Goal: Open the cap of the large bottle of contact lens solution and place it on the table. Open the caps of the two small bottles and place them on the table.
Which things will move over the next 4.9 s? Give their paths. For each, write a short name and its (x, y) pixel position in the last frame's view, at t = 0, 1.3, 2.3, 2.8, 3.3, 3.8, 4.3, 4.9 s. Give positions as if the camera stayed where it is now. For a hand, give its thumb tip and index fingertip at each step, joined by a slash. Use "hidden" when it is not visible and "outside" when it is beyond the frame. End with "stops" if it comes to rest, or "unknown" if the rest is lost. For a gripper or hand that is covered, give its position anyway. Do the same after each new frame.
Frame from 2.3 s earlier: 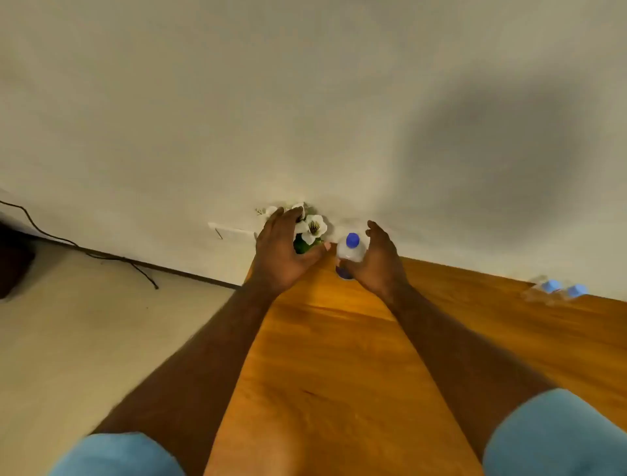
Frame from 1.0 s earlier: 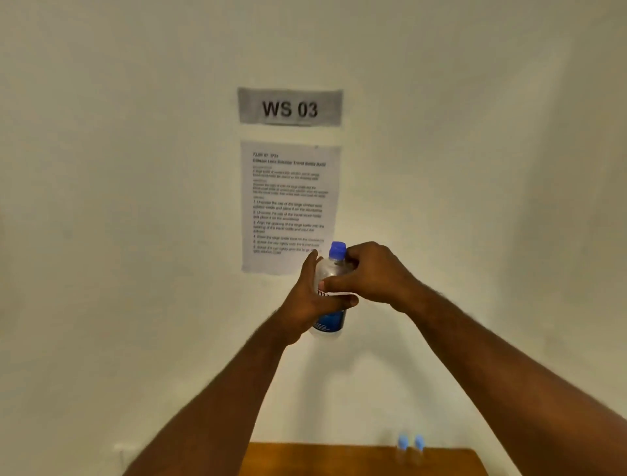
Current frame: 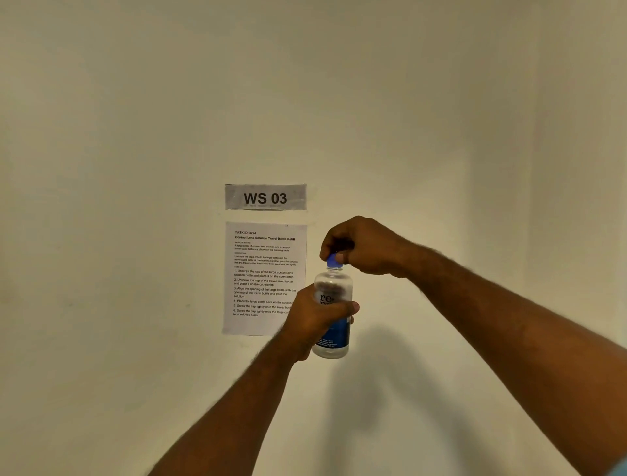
large clear solution bottle with blue label: (333, 312) (318, 327) (240, 414) outside outside outside outside outside
dark blue bottle cap: (335, 260) (318, 275) (276, 373) outside outside outside stops
left hand: (354, 306)/(343, 290) (339, 322)/(327, 302) (255, 422)/(249, 391) outside outside outside outside outside
right hand: (338, 261)/(324, 256) (313, 268)/(312, 265) (273, 379)/(276, 368) outside outside outside outside outside

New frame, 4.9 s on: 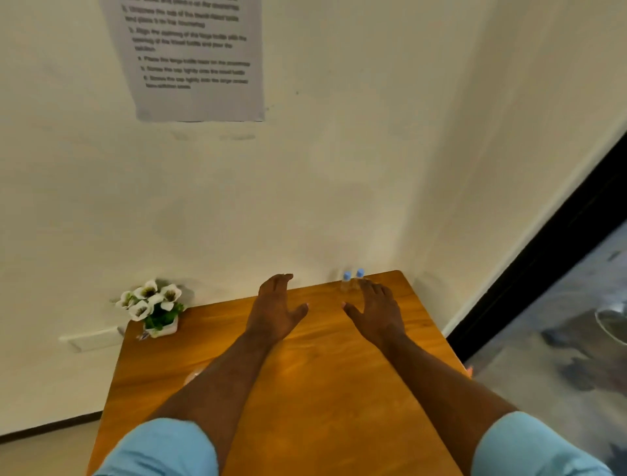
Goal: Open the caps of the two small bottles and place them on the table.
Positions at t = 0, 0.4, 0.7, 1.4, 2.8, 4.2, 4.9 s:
small clear travel bottle: (345, 286) (345, 286) (345, 286) (336, 311) (290, 353) (299, 22) outside
small light blue cap: (347, 276) (347, 276) (347, 276) (337, 300) (290, 341) outside outside
small clear travel bottle: (358, 283) (358, 283) (358, 283) (357, 303) (332, 381) hidden hidden
small light blue cap: (360, 274) (360, 274) (360, 274) (356, 295) (330, 373) stops
left hand: (310, 303)/(291, 274) (349, 280)/(331, 267) (352, 288)/(337, 275) (345, 306)/(333, 297) (300, 355)/(285, 342) (317, 8)/(313, 16) outside
right hand: (344, 300)/(361, 279) (371, 281)/(377, 262) (367, 281)/(370, 266) (356, 302)/(357, 291) (322, 345)/(330, 319) outside outside

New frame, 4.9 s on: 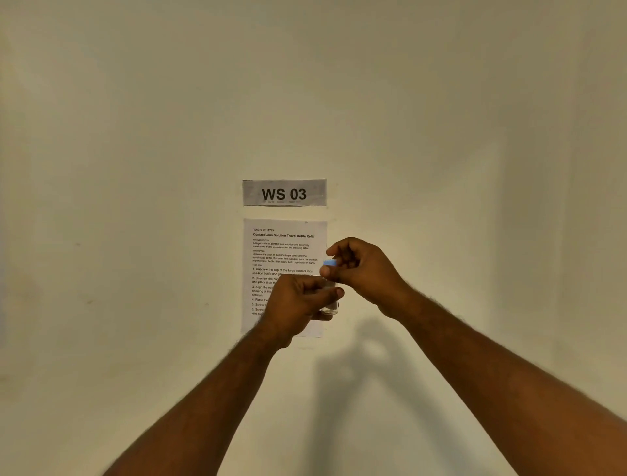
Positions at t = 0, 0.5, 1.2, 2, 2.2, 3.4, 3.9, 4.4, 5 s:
small clear travel bottle: (330, 295) (327, 298) (313, 341) outside outside hidden outside stops
small light blue cap: (330, 265) (325, 269) (334, 297) outside outside hidden hidden hidden hidden
small clear travel bottle: hidden hidden hidden hidden hidden hidden outside outside (363, 339)
small light blue cap: outside outside outside outside outside outside outside outside (365, 314)
left hand: (337, 293)/(337, 292) (335, 294)/(334, 290) (322, 342)/(316, 332) outside outside outside outside outside (370, 335)/(363, 333)
right hand: (323, 268)/(330, 253) (325, 265)/(326, 248) (336, 301)/(333, 290) outside outside outside outside outside (356, 306)/(363, 305)

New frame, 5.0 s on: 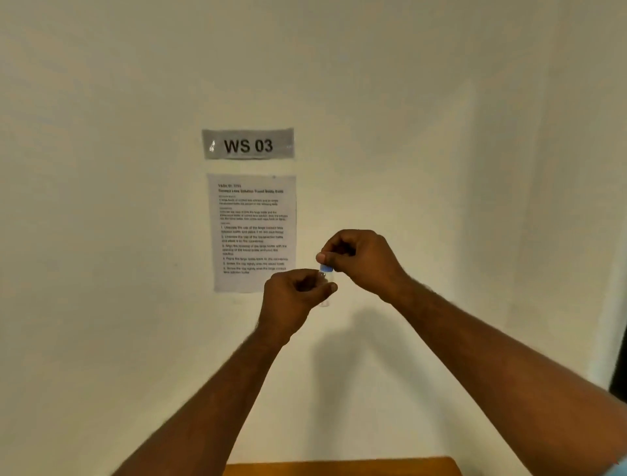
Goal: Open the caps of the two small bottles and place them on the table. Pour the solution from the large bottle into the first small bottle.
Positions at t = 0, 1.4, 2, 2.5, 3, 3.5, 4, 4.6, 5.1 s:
small clear travel bottle: (324, 289) (317, 254) (316, 262) (314, 280) (342, 465) outside stops
small light blue cap: (326, 265) (314, 221) (315, 228) (335, 222) (382, 437) outside outside stops
left hand: (334, 285)/(327, 284) (321, 247)/(321, 243) (320, 255)/(319, 250) (317, 281)/(315, 273) outside/(344, 458) outside outside outside outside
right hand: (319, 258)/(326, 257) (320, 214)/(309, 192) (316, 224)/(308, 198) (335, 224)/(327, 212) (381, 449)/(382, 427) outside outside outside outside

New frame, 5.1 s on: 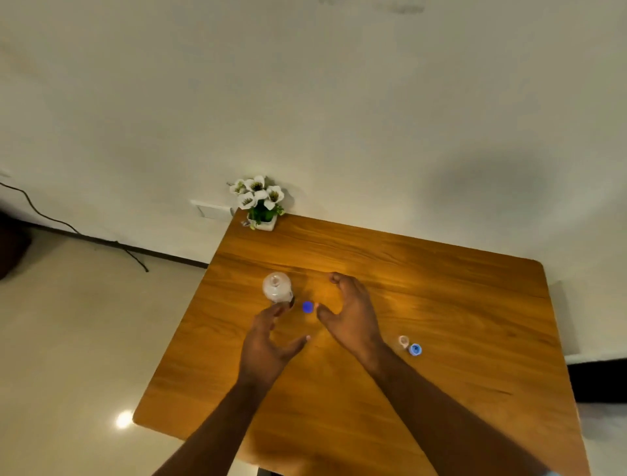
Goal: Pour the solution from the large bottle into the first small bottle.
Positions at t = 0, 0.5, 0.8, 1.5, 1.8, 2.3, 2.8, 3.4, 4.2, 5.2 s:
large clear solution bottle with blue label: (279, 290) (279, 288) (285, 272) (400, 292) (406, 274) (545, 96) hidden hidden hidden hidden
small clear travel bottle: (332, 326) (332, 326) (331, 327) (329, 327) (342, 282) (427, 84) outside outside outside outside
left hand: (310, 336)/(286, 302) (255, 334)/(235, 296) (267, 333)/(250, 296) (334, 335)/(334, 316) (349, 290)/(346, 275) (441, 91)/(441, 64) outside unknown
right hand: (317, 305)/(329, 275) (261, 304)/(281, 273) (265, 283)/(290, 252) (380, 294)/(419, 271) (386, 269)/(425, 245) (492, 96)/(588, 2) unknown

